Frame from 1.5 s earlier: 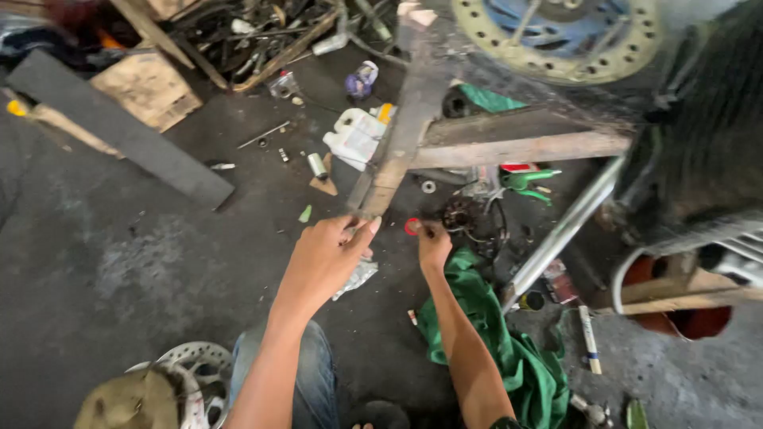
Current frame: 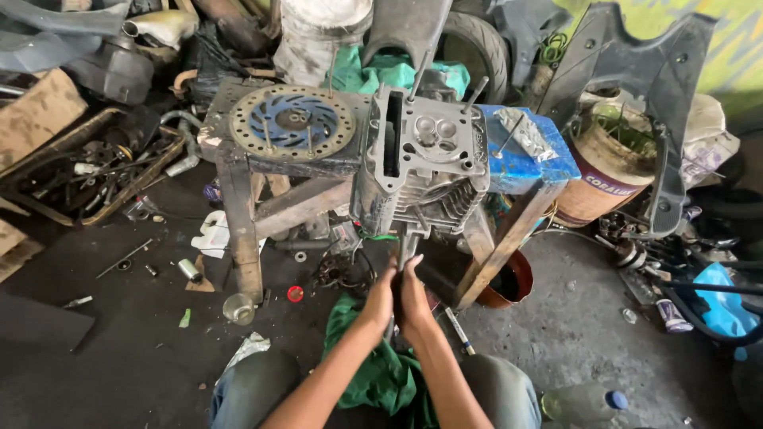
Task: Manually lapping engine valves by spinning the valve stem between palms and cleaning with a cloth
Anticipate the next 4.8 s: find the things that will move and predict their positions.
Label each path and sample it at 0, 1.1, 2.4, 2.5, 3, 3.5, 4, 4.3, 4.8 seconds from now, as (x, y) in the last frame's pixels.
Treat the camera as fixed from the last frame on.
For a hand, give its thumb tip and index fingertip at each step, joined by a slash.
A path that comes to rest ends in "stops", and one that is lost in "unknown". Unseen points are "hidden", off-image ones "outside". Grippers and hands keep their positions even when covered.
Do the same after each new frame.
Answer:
engine valve with grey tube on its stem: (399, 262) (393, 244) (395, 247) (396, 246) (396, 241) (392, 250) (397, 255) (402, 257) (392, 244)
left hand: (403, 260)/(406, 259) (393, 235)/(396, 248) (378, 247)/(380, 241) (378, 245)/(381, 239) (368, 246)/(375, 240) (363, 236)/(366, 231) (349, 247)/(364, 242) (382, 256)/(386, 250) (373, 244)/(366, 247)
right hand: (395, 285)/(395, 269) (389, 275)/(375, 263) (410, 243)/(387, 257) (415, 246)/(389, 258) (415, 242)/(385, 254) (405, 274)/(381, 260) (413, 253)/(383, 258) (412, 251)/(377, 250) (397, 261)/(379, 255)

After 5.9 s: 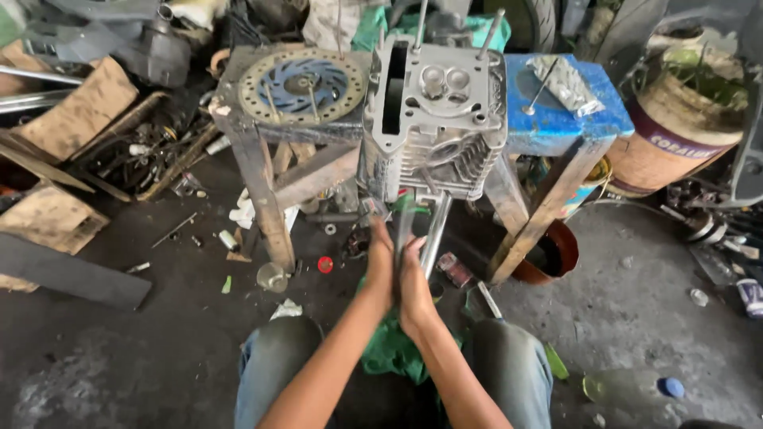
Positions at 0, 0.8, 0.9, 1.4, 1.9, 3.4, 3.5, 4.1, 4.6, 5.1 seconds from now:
engine valve with grey tube on its stem: (404, 226) (418, 221) (415, 222) (412, 210) (401, 217) (402, 217) (399, 214) (406, 215) (409, 220) (412, 227)
left hand: (371, 209)/(390, 209) (397, 223)/(409, 207) (384, 214)/(401, 198) (366, 202)/(373, 187) (364, 205)/(371, 194) (366, 214)/(395, 192) (366, 208)/(385, 199) (373, 209)/(386, 213) (380, 219)/(397, 213) (382, 246)/(417, 250)
right hand: (421, 219)/(400, 221) (426, 213)/(394, 208) (425, 225)/(394, 217) (417, 216)/(395, 215) (418, 232)/(382, 222) (412, 211)/(393, 213) (406, 207)/(387, 212) (417, 232)/(378, 236) (422, 240)/(384, 241) (414, 234)/(376, 233)

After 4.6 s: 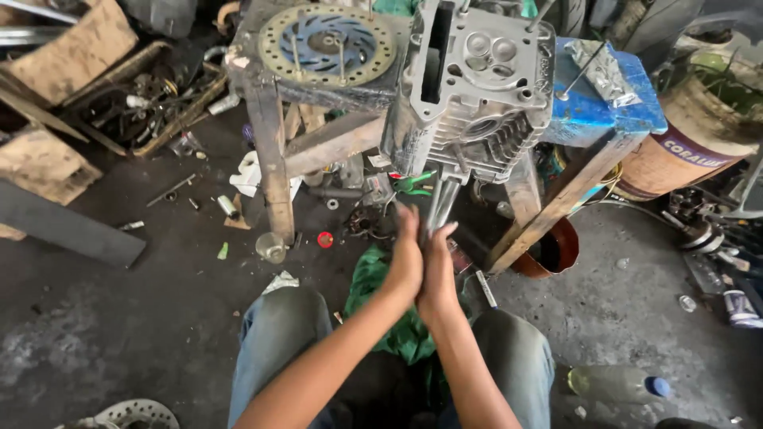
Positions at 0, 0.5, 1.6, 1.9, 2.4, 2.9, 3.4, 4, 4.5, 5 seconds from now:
left hand: (402, 205)/(416, 200) (405, 233)/(436, 240) (411, 199)/(420, 204) (407, 214)/(417, 211) (403, 223)/(417, 213) (386, 195)/(403, 181) (411, 202)/(414, 202) (424, 223)/(432, 225) (431, 213)/(430, 209) (391, 218)/(399, 207)
right hand: (446, 230)/(405, 228) (438, 223)/(396, 220) (454, 235)/(408, 219) (445, 220)/(419, 227) (449, 215)/(424, 219) (443, 220)/(413, 227) (446, 223)/(402, 212) (451, 220)/(415, 212) (451, 212)/(423, 207) (461, 237)/(425, 223)

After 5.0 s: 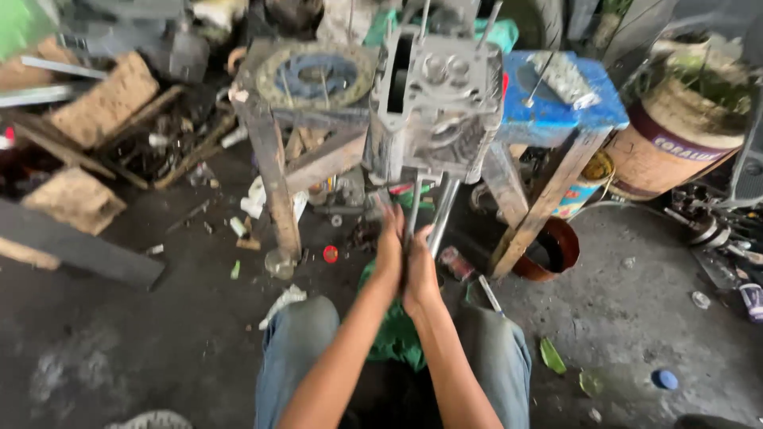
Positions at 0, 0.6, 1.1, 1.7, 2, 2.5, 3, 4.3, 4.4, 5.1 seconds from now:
left hand: (382, 224)/(392, 216) (381, 238)/(397, 230) (368, 213)/(391, 209) (369, 203)/(382, 198) (368, 219)/(382, 212) (369, 204)/(388, 198) (387, 218)/(407, 208) (374, 206)/(399, 202) (363, 203)/(387, 198) (375, 204)/(397, 200)
right hand: (447, 239)/(414, 228) (437, 221)/(405, 222) (425, 233)/(392, 221) (433, 209)/(407, 221) (429, 215)/(405, 219) (429, 212)/(405, 228) (426, 210)/(407, 220) (432, 228)/(408, 231) (426, 232)/(403, 233) (426, 225)/(402, 223)

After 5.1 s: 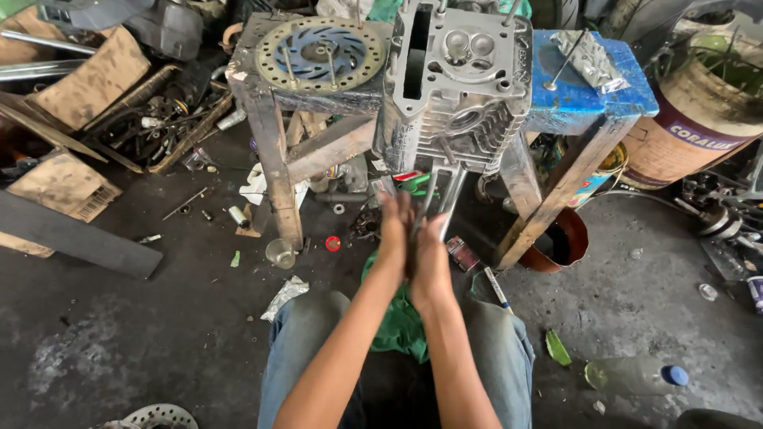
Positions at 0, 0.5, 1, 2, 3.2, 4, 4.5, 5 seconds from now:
engine valve with grey tube on its stem: (424, 203) (428, 205) (419, 212) (422, 206) (413, 182) (430, 199) (415, 194) (427, 200)
left hand: (381, 198)/(403, 192) (417, 196)/(409, 185) (386, 205)/(406, 206) (396, 206)/(404, 200) (377, 186)/(399, 176) (400, 207)/(413, 187) (398, 196)/(408, 191) (422, 216)/(433, 224)
right hand: (435, 220)/(409, 218) (443, 207)/(417, 217) (439, 220)/(401, 216) (438, 203)/(415, 205) (421, 199)/(413, 204) (431, 209)/(409, 211) (433, 219)/(405, 200) (432, 197)/(407, 190)

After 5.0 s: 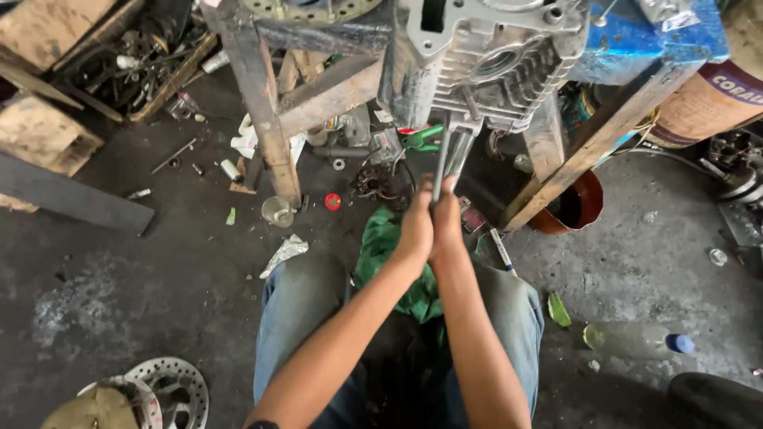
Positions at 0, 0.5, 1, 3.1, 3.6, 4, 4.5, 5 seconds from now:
left hand: (435, 181)/(445, 188) (415, 165)/(425, 170) (424, 180)/(411, 162) (399, 150)/(400, 138) (409, 156)/(420, 152) (406, 145)/(412, 162) (392, 152)/(407, 168) (400, 151)/(397, 145)
right hand: (449, 159)/(419, 149) (439, 190)/(413, 183) (429, 174)/(407, 178) (453, 174)/(420, 169) (457, 176)/(424, 168) (448, 178)/(419, 180) (442, 175)/(434, 186) (441, 170)/(417, 181)

